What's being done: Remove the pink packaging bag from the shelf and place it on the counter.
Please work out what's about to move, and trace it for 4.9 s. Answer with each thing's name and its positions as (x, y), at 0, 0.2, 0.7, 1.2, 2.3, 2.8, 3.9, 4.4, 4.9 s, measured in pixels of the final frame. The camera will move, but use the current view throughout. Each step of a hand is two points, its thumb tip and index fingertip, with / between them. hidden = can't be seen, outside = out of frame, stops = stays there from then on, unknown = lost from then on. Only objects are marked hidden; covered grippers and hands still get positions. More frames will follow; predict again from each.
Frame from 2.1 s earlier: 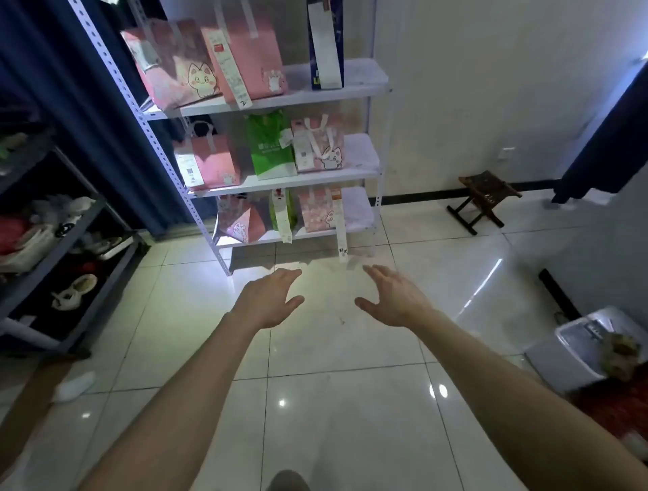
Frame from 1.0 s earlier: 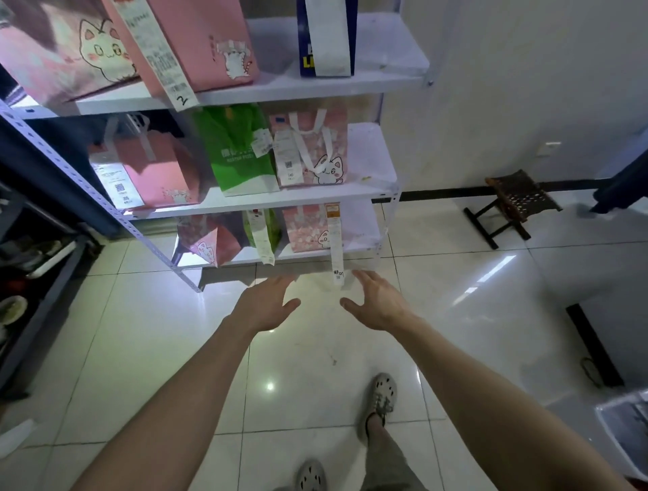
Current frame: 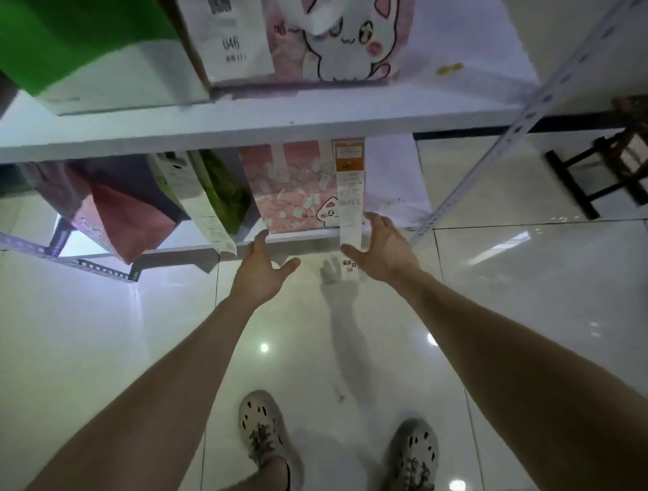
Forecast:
pink patterned cat bag with long receipt: (302, 184) (303, 182) (308, 190) (335, 291) hidden hidden hidden hidden hidden
left hand: (299, 258)/(268, 230) (293, 234)/(253, 205) (280, 234)/(253, 205) (274, 331)/(238, 308) unknown
right hand: (343, 248)/(366, 219) (335, 228)/(367, 197) (346, 230)/(368, 216) (405, 342)/(441, 299) unknown

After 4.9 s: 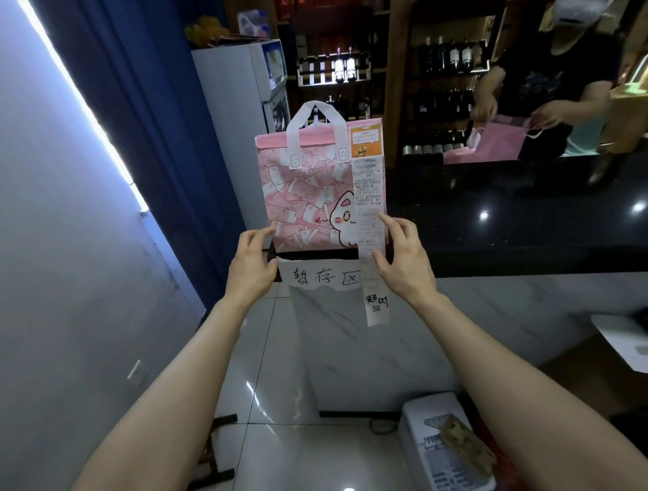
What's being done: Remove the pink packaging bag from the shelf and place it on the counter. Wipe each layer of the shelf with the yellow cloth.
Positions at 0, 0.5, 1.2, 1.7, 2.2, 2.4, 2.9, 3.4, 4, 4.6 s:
left hand: (275, 260)/(275, 229) (207, 369)/(202, 336) outside unknown
right hand: (375, 251)/(385, 214) (275, 346)/(276, 310) outside outside unknown

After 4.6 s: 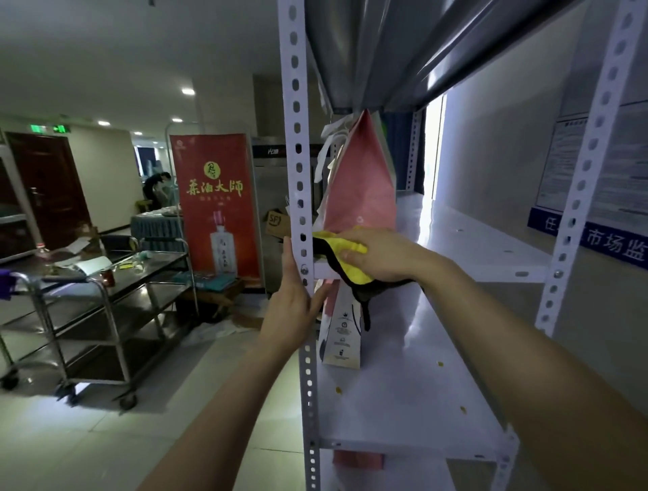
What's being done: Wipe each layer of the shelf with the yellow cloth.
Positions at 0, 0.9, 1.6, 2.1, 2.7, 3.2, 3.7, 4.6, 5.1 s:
yellow cloth with black trim: (354, 258) (364, 269) (435, 266) (411, 266) (496, 272) (453, 226) (472, 251) (458, 229) (452, 255)
left hand: (333, 280)/(283, 238) (319, 187)/(290, 145) (315, 187)/(285, 143) (317, 187)/(287, 146) (377, 213)/(363, 213) (381, 221)/(361, 220) (379, 222)/(361, 222) (372, 223)/(356, 228) (377, 224)/(361, 225)
right hand: (340, 249)/(332, 235) (346, 252)/(336, 239) (415, 243)/(403, 231) (396, 245)/(387, 231) (476, 240)/(474, 226) (452, 227)/(448, 226) (459, 242)/(449, 229) (458, 231)/(453, 233) (434, 240)/(424, 227)

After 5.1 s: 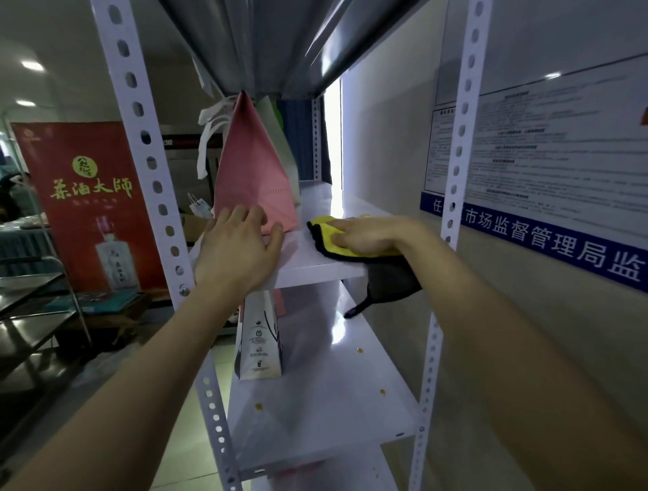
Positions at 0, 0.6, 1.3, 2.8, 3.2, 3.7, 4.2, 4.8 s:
yellow cloth with black trim: (356, 246) (360, 222) (319, 274) (320, 432) (277, 416) (295, 441) (275, 409) (346, 409)
left hand: (272, 223)/(257, 226) (265, 222)/(251, 227) (207, 301)/(153, 260) (221, 389)/(206, 377) (221, 389)/(201, 376) (223, 374)/(178, 345) (209, 360)/(189, 323) (208, 359)/(186, 323)
right hand: (336, 234)/(327, 220) (356, 225)/(354, 214) (290, 259)/(281, 237) (295, 441)/(288, 417) (249, 425)/(241, 402) (269, 448)/(260, 427) (244, 414)/(240, 396) (323, 409)/(320, 387)

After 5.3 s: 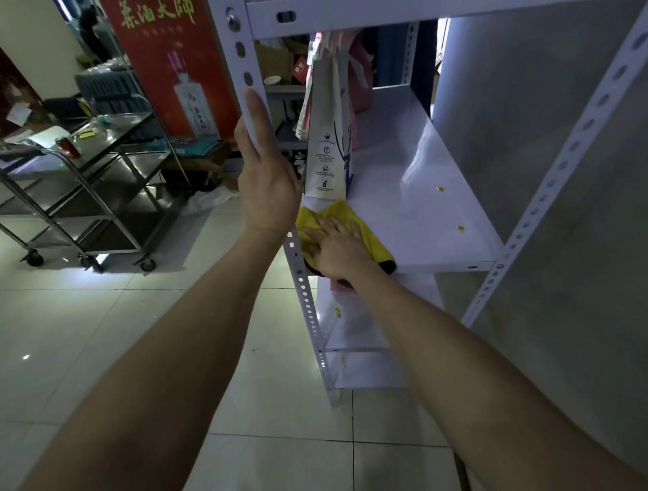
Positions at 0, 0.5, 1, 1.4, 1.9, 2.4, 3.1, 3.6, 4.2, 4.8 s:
yellow cloth with black trim: (342, 237) (446, 258) (447, 246) (450, 203) (423, 196) (435, 234) (430, 184) (435, 242) (347, 228) (358, 251)
left hand: (272, 153)/(248, 99) (301, 165)/(270, 120) (376, 235)/(361, 215) (377, 239)/(363, 223) (376, 240)/(363, 223) (378, 237)/(362, 221) (377, 238)/(364, 220) (369, 233)/(361, 216) (286, 216)/(248, 189) (290, 223)/(270, 202)
right hand: (312, 243)/(305, 228) (422, 250)/(418, 230) (427, 237)/(429, 219) (427, 198)/(431, 184) (401, 194)/(398, 180) (412, 229)/(408, 211) (409, 182)/(411, 168) (409, 245)/(405, 225) (319, 233)/(312, 215) (332, 270)/(320, 239)

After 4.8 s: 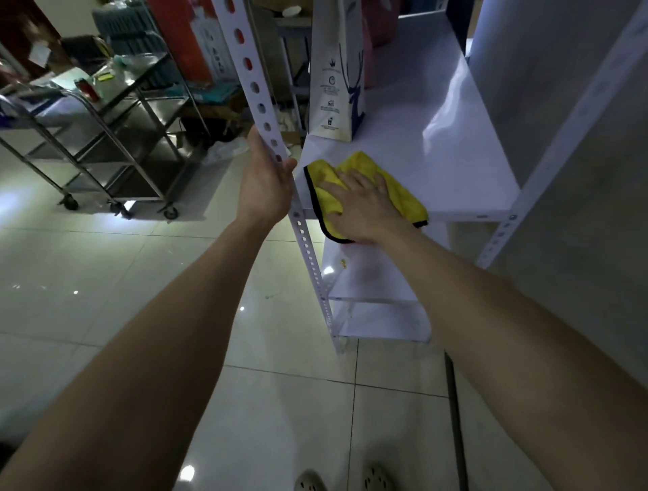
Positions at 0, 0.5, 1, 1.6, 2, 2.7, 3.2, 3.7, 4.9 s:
yellow cloth with black trim: (361, 195) (369, 199) (364, 253) (374, 302) (372, 287) (355, 268) (357, 271) (411, 290) (424, 266)
left hand: (287, 159)/(266, 135) (280, 229)/(260, 195) (278, 280)/(278, 263) (312, 297)/(306, 281) (319, 305)/(305, 287) (328, 302)/(323, 291) (327, 299)/(321, 291) (353, 307)/(352, 289) (373, 320)/(373, 287)
right hand: (332, 215)/(322, 182) (356, 232)/(333, 188) (373, 281)/(356, 251) (375, 298)/(358, 277) (357, 299)/(357, 279) (338, 272)/(336, 254) (343, 275)/(341, 258) (394, 288)/(395, 273) (410, 267)/(413, 250)

